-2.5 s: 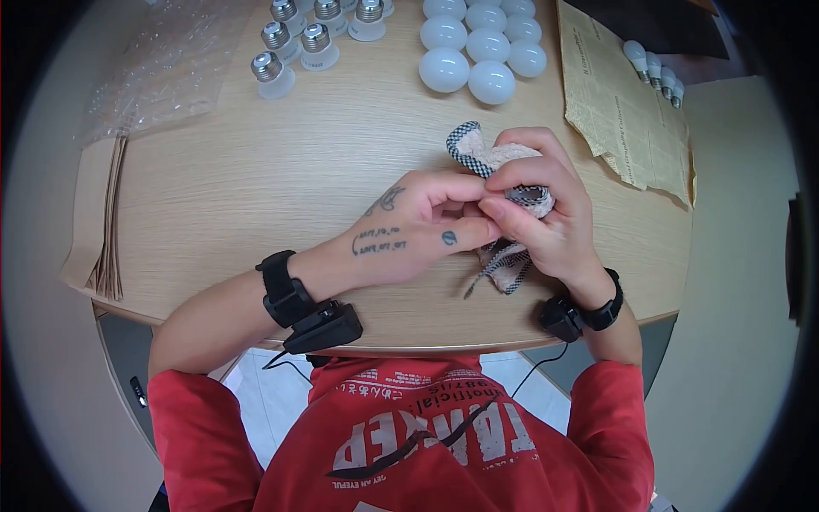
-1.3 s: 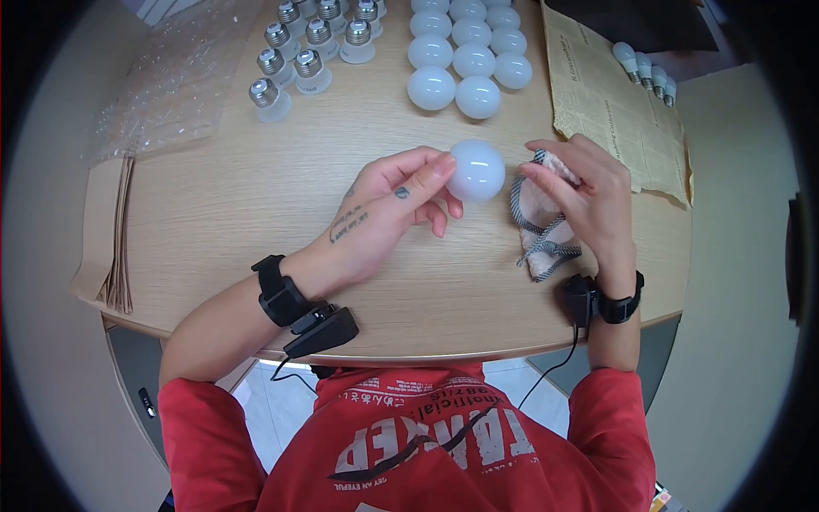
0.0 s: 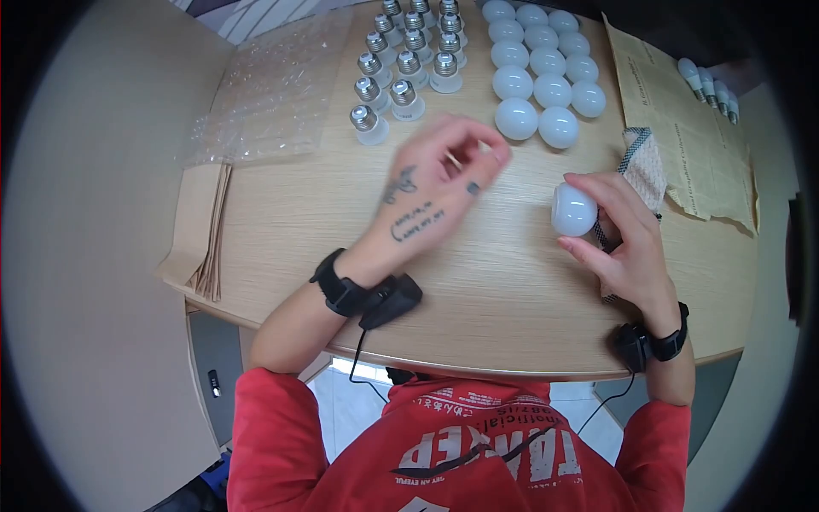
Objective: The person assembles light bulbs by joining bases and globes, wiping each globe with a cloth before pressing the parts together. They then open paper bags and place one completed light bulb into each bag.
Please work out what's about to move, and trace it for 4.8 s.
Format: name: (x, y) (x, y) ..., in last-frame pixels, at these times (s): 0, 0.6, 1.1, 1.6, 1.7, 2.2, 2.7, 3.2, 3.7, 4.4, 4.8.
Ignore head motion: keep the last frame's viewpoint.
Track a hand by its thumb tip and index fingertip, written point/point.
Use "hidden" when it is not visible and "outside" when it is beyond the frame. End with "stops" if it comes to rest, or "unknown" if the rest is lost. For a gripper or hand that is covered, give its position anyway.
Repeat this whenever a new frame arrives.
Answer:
white bulb globe: (573, 210) (586, 205) (602, 210) (596, 217) (594, 218) (594, 231) (594, 234) (598, 240) (594, 228) (595, 229) (612, 199)
bulb base with metal screw: (369, 124) (372, 127) (526, 187) (539, 205) (539, 207) (550, 226) (552, 228) (556, 235) (553, 226) (554, 225) (567, 217)
left hand: (500, 158)/(495, 146) (378, 126)/(362, 110) (509, 187)/(503, 164) (537, 199)/(539, 191) (539, 201)/(541, 196) (551, 219)/(551, 220) (554, 226)/(550, 213) (560, 233)/(550, 221) (556, 227)/(547, 214) (552, 225)/(541, 208) (551, 216)/(546, 196)
right hand: (570, 243)/(574, 181) (573, 236)/(579, 177) (574, 243)/(583, 179) (569, 249)/(577, 186) (565, 251)/(575, 186) (552, 266)/(572, 193) (551, 272)/(572, 197) (546, 264)/(572, 204) (548, 261)/(577, 190) (551, 260)/(575, 192) (563, 238)/(591, 160)

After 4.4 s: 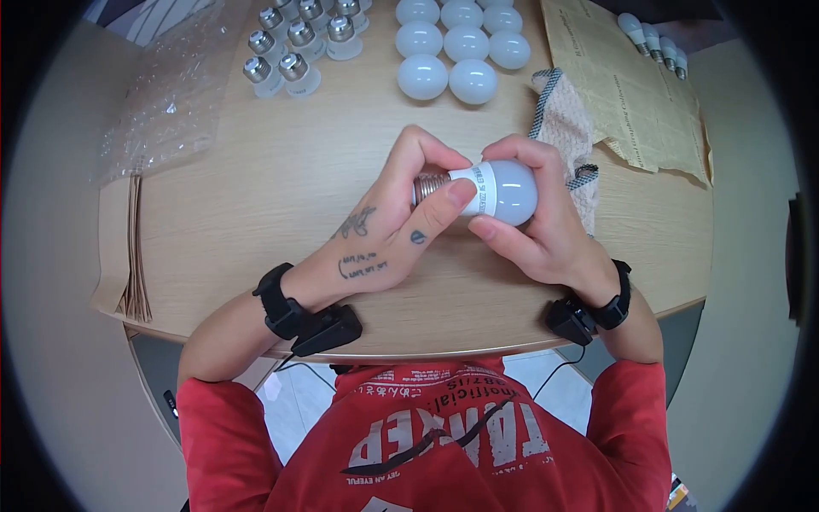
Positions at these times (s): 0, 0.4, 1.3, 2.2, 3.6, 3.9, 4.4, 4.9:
pink cloth with checkered trim: (566, 131) (566, 131) (566, 131) (566, 131) (566, 131) (566, 131) (548, 173) (638, 185)
white bulb globe: (513, 192) (512, 153) (620, 15) (620, 10) (597, 11) stops
bulb base with metal screw: (461, 191) (467, 181) (637, 25) (639, 22) (613, 31) stops
white bulb globe: (472, 82) (472, 82) (472, 82) (472, 82) (469, 143) (467, 139) stops
left hand: (462, 191)/(450, 172) (460, 180)/(455, 157) (458, 203)/(454, 166) (461, 200)/(459, 170) (448, 168)/(456, 179) (445, 167)/(455, 172) (448, 169)/(453, 177) (442, 164)/(448, 173)
right hand: (469, 230)/(491, 149) (479, 204)/(508, 110) (621, 30)/(637, 18) (630, 20)/(645, 16) (485, 193)/(490, 116) (554, 190)/(570, 162) (578, 219)/(577, 197) (752, 196)/(763, 161)

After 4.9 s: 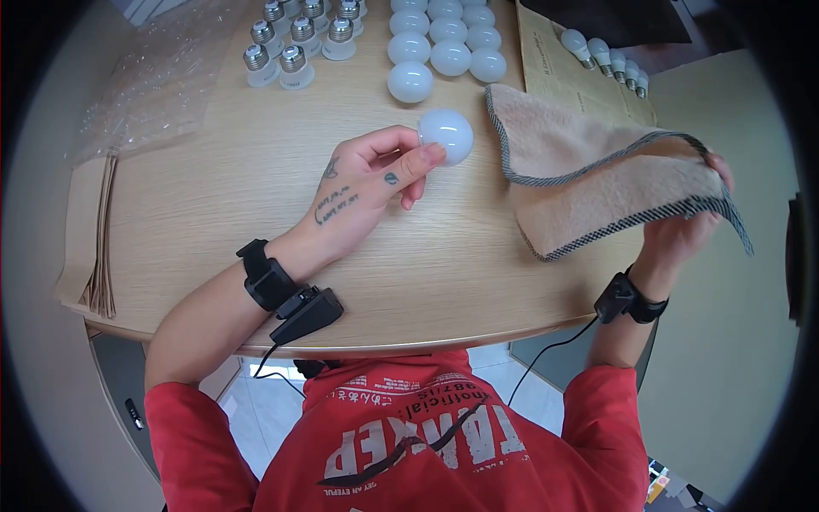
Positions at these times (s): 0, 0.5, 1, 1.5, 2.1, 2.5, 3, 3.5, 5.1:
pink cloth with checkered trim: (601, 177) (549, 155) (478, 177) (457, 166) (475, 180) (488, 157) (490, 156) (547, 145) (547, 145)
white bulb globe: (445, 137) (462, 161) (446, 157) (458, 169) (471, 183) (480, 192) (476, 193) (459, 154) (466, 174)
left hand: (437, 153)/(437, 164) (447, 180)/(445, 191) (445, 184)/(450, 188) (436, 188)/(447, 200) (463, 209)/(468, 204) (470, 229)/(476, 218) (466, 220)/(469, 210) (447, 168)/(450, 178) (314, 84)/(294, 64)
right hand: (701, 181)/(711, 153) (619, 130)/(614, 93) (510, 182)/(507, 116) (444, 205)/(440, 148) (465, 172)/(456, 148) (494, 155)/(476, 152) (486, 151)/(484, 149) (547, 123)/(562, 95) (465, 196)/(470, 146)

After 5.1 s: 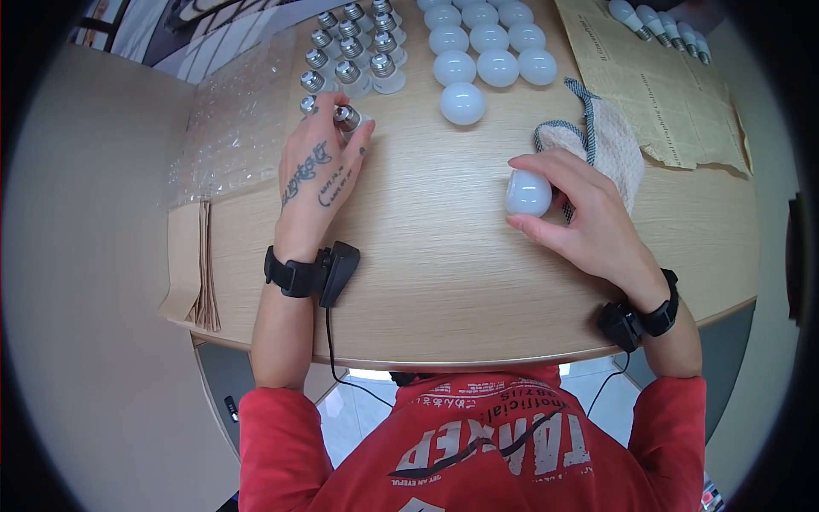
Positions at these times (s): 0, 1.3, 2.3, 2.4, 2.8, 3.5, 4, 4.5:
white bulb globe: (529, 193) (552, 210) (553, 211) (547, 205) (543, 170) (626, 20) (608, 0) outside
bulb base with metal screw: (348, 120) (502, 201) (513, 214) (509, 210) (506, 187) (644, 20) (626, 13) (631, 6)
left hand: (367, 126)/(345, 110) (494, 189)/(495, 180) (510, 205)/(506, 196) (506, 198)/(501, 185) (500, 195)/(488, 171) (508, 212)/(497, 188) (507, 219)/(497, 193) (505, 219)/(498, 190)
right hand: (524, 219)/(523, 166) (518, 251)/(525, 175) (505, 250)/(524, 162) (509, 251)/(523, 154) (514, 213)/(539, 129) (636, 45)/(640, 8) (615, 23)/(632, 2) (618, 12)/outside

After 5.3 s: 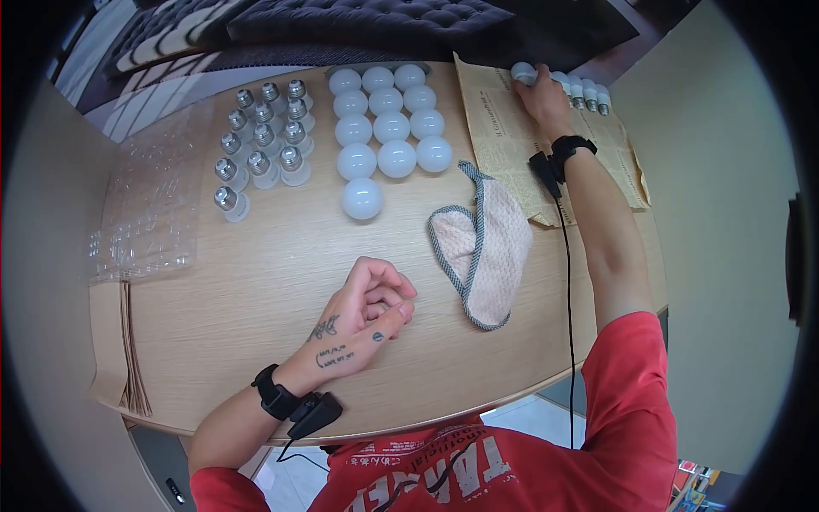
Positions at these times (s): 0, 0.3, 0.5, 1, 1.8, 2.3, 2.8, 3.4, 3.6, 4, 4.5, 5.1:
pink cloth with checkered trim: (484, 250) (484, 250) (484, 250) (484, 250) (484, 250) (484, 250) (484, 250) (483, 249) (482, 248) (481, 253) (404, 263) (399, 299)
white bulb globe: (362, 198) (362, 198) (362, 198) (362, 198) (362, 198) (384, 228) (390, 237) (372, 230) (375, 231) (376, 235) (382, 249) hidden
left hand: (405, 307)/(396, 285) (403, 309)/(396, 284) (403, 310)/(396, 285) (405, 309)/(396, 286) (369, 273)/(361, 258) (334, 247)/(323, 231) (377, 270)/(378, 257) (368, 266)/(369, 257) (368, 267)/(371, 258) (369, 273)/(370, 265) (378, 290)/(380, 280) (378, 299)/(394, 283)
right hand: (518, 83)/(539, 68) (520, 82)/(542, 69) (519, 82)/(542, 70) (543, 63)/(564, 59) (390, 238)/(356, 193) (388, 258)/(380, 213) (390, 282)/(387, 219) (484, 228)/(509, 223) (487, 229)/(502, 223) (494, 208)/(496, 214) (437, 242)/(406, 252) (380, 289)/(374, 258)

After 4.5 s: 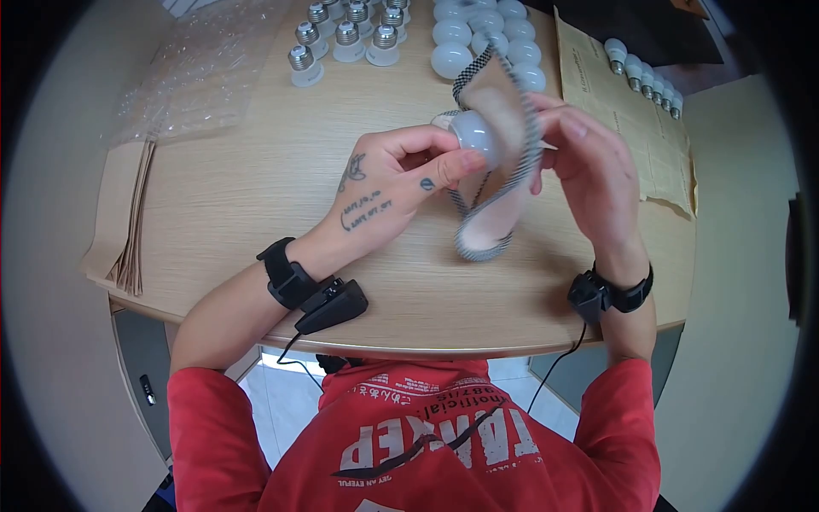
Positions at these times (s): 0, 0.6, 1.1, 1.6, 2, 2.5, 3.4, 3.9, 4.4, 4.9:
pink cloth with checkered trim: (499, 154) (479, 196) (476, 158) (487, 202) (493, 200) (491, 207) (591, 163) stops
bulb base with metal screw: (305, 65) (305, 65) (305, 65) (305, 65) (305, 65) (305, 65) (305, 65) (305, 65) (305, 65) (339, 75)
left hand: (473, 166)/(472, 162) (475, 173)/(488, 167) (469, 198)/(479, 186) (468, 200)/(473, 189) (460, 192)/(465, 180) (472, 201)/(471, 188) (455, 138)/(462, 149) (466, 152)/(464, 161) (326, 60)/(306, 34) (343, 61)/(332, 60)
right hand: (563, 124)/(528, 125) (477, 166)/(474, 135) (479, 161)/(469, 142) (497, 126)/(472, 150) (476, 161)/(467, 123) (479, 153)/(477, 138) (561, 128)/(577, 104) (477, 185)/(481, 115) (483, 183)/(484, 120) (489, 174)/(492, 113)

